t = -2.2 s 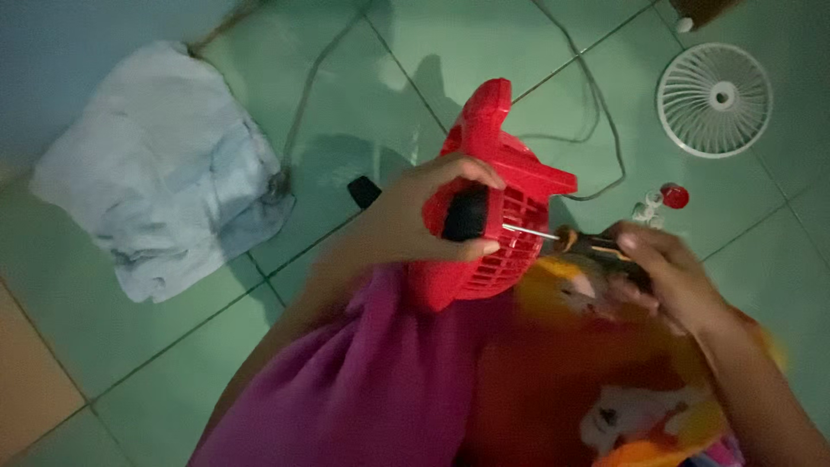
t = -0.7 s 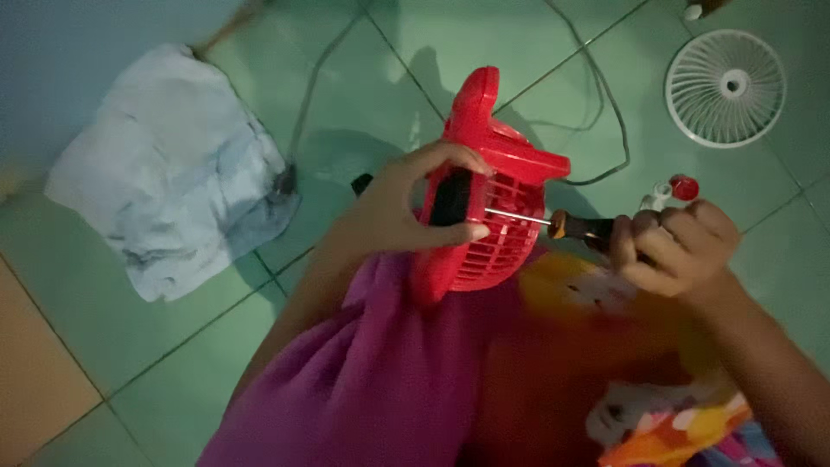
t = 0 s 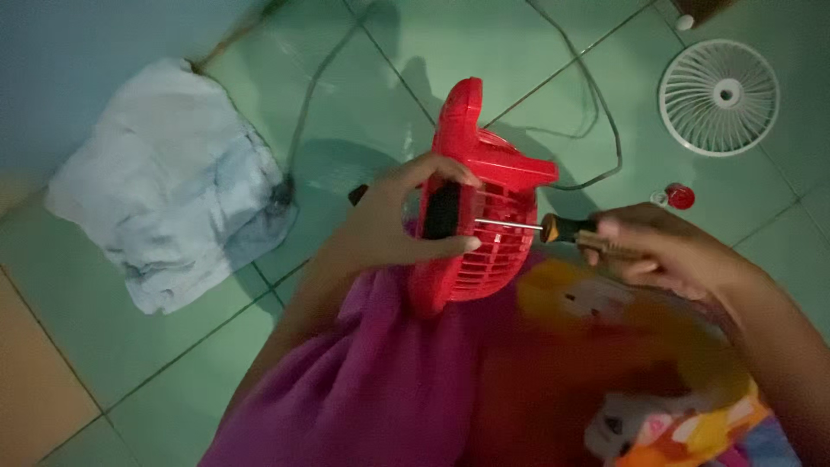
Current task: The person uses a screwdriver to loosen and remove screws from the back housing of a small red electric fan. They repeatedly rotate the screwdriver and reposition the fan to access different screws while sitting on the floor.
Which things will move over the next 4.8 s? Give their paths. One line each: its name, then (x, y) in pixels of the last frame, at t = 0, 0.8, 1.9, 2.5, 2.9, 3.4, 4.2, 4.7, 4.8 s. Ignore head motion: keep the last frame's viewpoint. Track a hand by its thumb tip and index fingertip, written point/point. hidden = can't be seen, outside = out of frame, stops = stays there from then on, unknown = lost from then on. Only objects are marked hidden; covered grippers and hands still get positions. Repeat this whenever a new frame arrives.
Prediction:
small red electric fan: (469, 208) (477, 210) (478, 213) (467, 203) (468, 201) (468, 203) (477, 208) (487, 203) (483, 204)
black and orange screwdriver: (560, 230) (563, 252) (567, 262) (547, 239) (545, 231) (541, 243) (564, 238) (560, 254) (557, 252)
left hand: (469, 252)/(467, 190) (478, 259)/(477, 196) (485, 257)/(482, 195) (472, 235)/(464, 173) (462, 243)/(464, 168) (462, 232)/(460, 169) (463, 232)/(475, 177) (477, 203)/(489, 166) (477, 200)/(488, 164)
right hand: (586, 235)/(594, 230) (600, 230)/(587, 284) (606, 227)/(581, 269) (553, 255)/(596, 240) (606, 211)/(575, 227) (548, 269)/(572, 286) (576, 233)/(558, 243) (550, 271)/(575, 275) (555, 267)/(579, 265)

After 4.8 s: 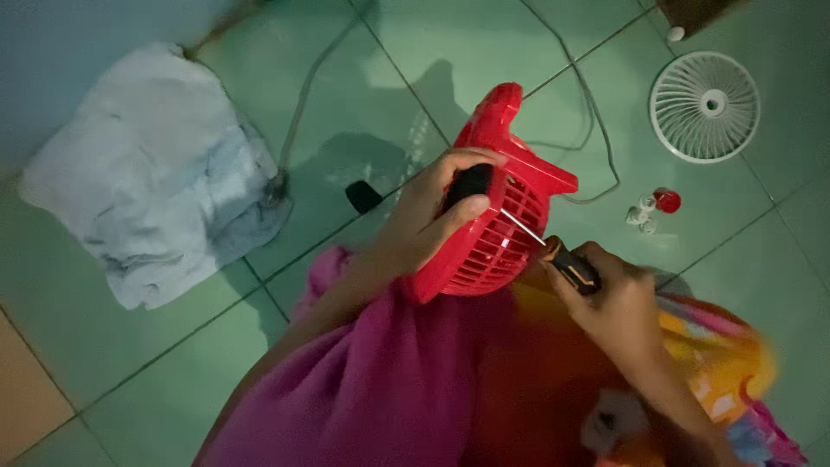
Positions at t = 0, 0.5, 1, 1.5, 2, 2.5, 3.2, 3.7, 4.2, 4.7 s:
black and orange screwdriver: (555, 252) (562, 248) (559, 245) (544, 233) (535, 240) (539, 236) (557, 234) (575, 239) (587, 260) (582, 259)
left hand: (483, 198)/(493, 163) (483, 204)/(493, 164) (501, 241)/(487, 173) (477, 223)/(470, 162) (471, 213)/(462, 161) (475, 220)/(468, 159) (491, 217)/(482, 154) (499, 233)/(493, 172) (515, 245)/(522, 187) (514, 232)/(517, 177)
right hand: (552, 266)/(576, 264) (607, 245)/(592, 243) (562, 268)/(589, 261) (613, 225)/(590, 220) (548, 282)/(566, 287) (542, 264)/(570, 237) (564, 260)/(579, 264) (626, 232)/(613, 223) (608, 271)/(613, 272) (600, 272)/(601, 265)

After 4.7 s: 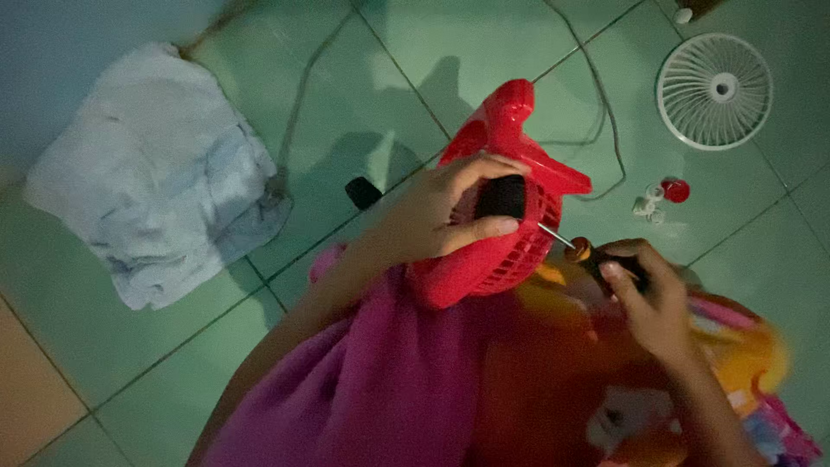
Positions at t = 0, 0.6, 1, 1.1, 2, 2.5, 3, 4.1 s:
small red electric fan: (493, 202) (497, 204) (492, 204) (490, 205) (487, 210) (490, 211) (488, 210) (487, 186)
black and orange screwdriver: (586, 254) (642, 278) (593, 222) (584, 216) (620, 236) stops
left hand: (515, 229)/(519, 172) (510, 235)/(524, 179) (510, 229)/(518, 176) (513, 224)/(520, 175) (541, 279)/(515, 165) (547, 301)/(532, 199) (548, 309)/(536, 200) (534, 288)/(533, 223)
right hand: (605, 267)/(606, 260) (654, 294)/(650, 289) (587, 231)/(606, 218) (579, 227)/(599, 214) (555, 269)/(570, 214) (579, 289)/(546, 246) (573, 288)/(540, 238) (577, 284)/(550, 222)

